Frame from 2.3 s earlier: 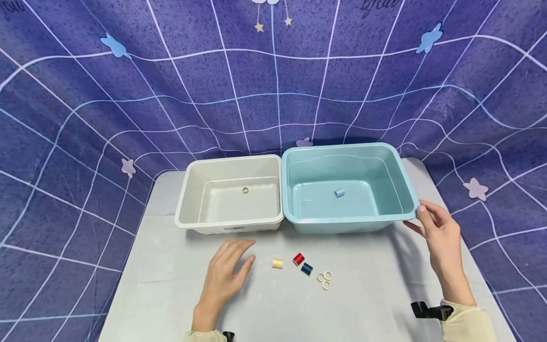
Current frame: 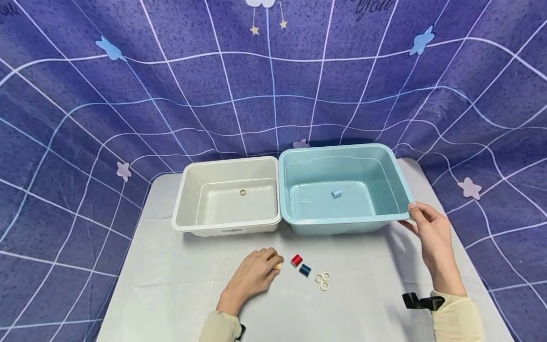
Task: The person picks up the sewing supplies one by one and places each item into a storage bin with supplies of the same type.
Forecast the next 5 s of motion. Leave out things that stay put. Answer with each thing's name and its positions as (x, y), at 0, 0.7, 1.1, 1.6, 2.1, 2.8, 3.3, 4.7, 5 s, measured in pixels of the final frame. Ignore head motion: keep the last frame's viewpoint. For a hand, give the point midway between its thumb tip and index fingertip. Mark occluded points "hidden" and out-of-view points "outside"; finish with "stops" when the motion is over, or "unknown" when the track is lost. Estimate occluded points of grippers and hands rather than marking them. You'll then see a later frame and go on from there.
yellow thread spool: (277, 266) (276, 264) (280, 260) (293, 254) (303, 235) (319, 193) (330, 172) (343, 172) (340, 177)
left hand: (276, 266) (273, 264) (279, 260) (290, 255) (300, 237) (316, 194) (327, 173) (341, 173) (335, 178)

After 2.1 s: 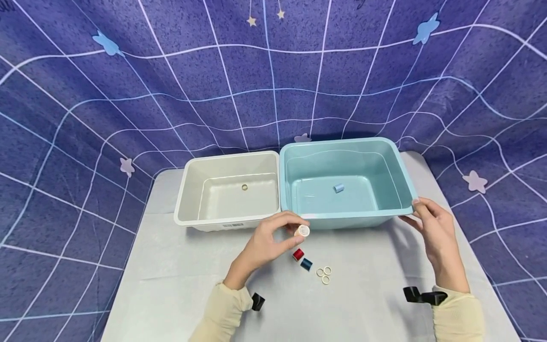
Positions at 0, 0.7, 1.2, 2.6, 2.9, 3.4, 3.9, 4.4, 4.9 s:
yellow thread spool: (303, 231) (318, 189) (330, 167) (345, 167) (341, 172) hidden hidden hidden hidden
left hand: (300, 232) (315, 189) (327, 168) (343, 168) (337, 173) (331, 177) (329, 178) (329, 178) (323, 179)

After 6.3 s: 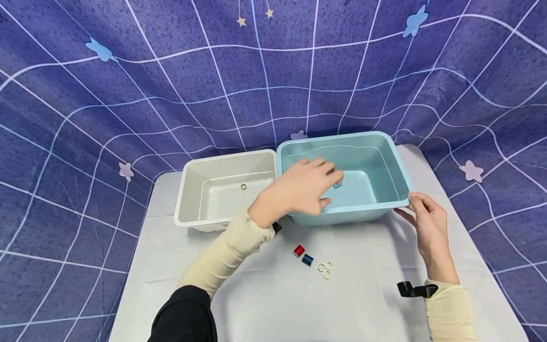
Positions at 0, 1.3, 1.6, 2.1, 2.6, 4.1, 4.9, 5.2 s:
left hand: (326, 194) (305, 246) (300, 246) (297, 250) (292, 255) (294, 251) (297, 246) (301, 246)

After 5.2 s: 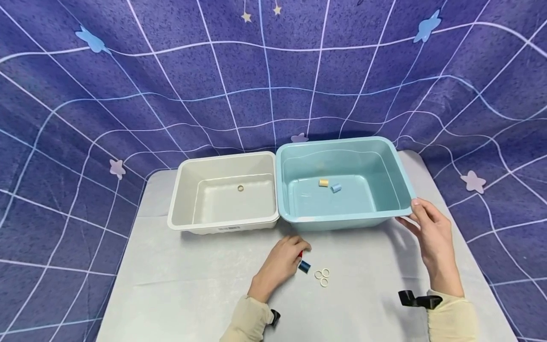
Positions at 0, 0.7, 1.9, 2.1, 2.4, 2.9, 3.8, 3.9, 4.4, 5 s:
red thread spool: (300, 255) (301, 256) hidden hidden hidden hidden (307, 245) (309, 245) (310, 243) (311, 230)
left hand: (299, 252) (297, 253) (295, 251) (295, 250) (295, 248) (294, 245) (299, 242) (300, 242) (304, 239) (306, 229)

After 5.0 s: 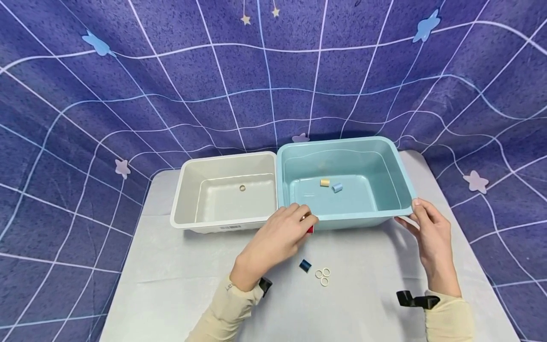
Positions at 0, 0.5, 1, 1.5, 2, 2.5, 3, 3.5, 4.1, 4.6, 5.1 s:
red thread spool: (309, 229) (311, 215) (315, 203) (323, 188) (328, 174) (327, 173) (334, 163) (337, 163) (340, 172) hidden hidden
left hand: (306, 228) (309, 214) (311, 205) (321, 190) (326, 178) (325, 177) (333, 167) (336, 166) (332, 174) (333, 177) (338, 179)

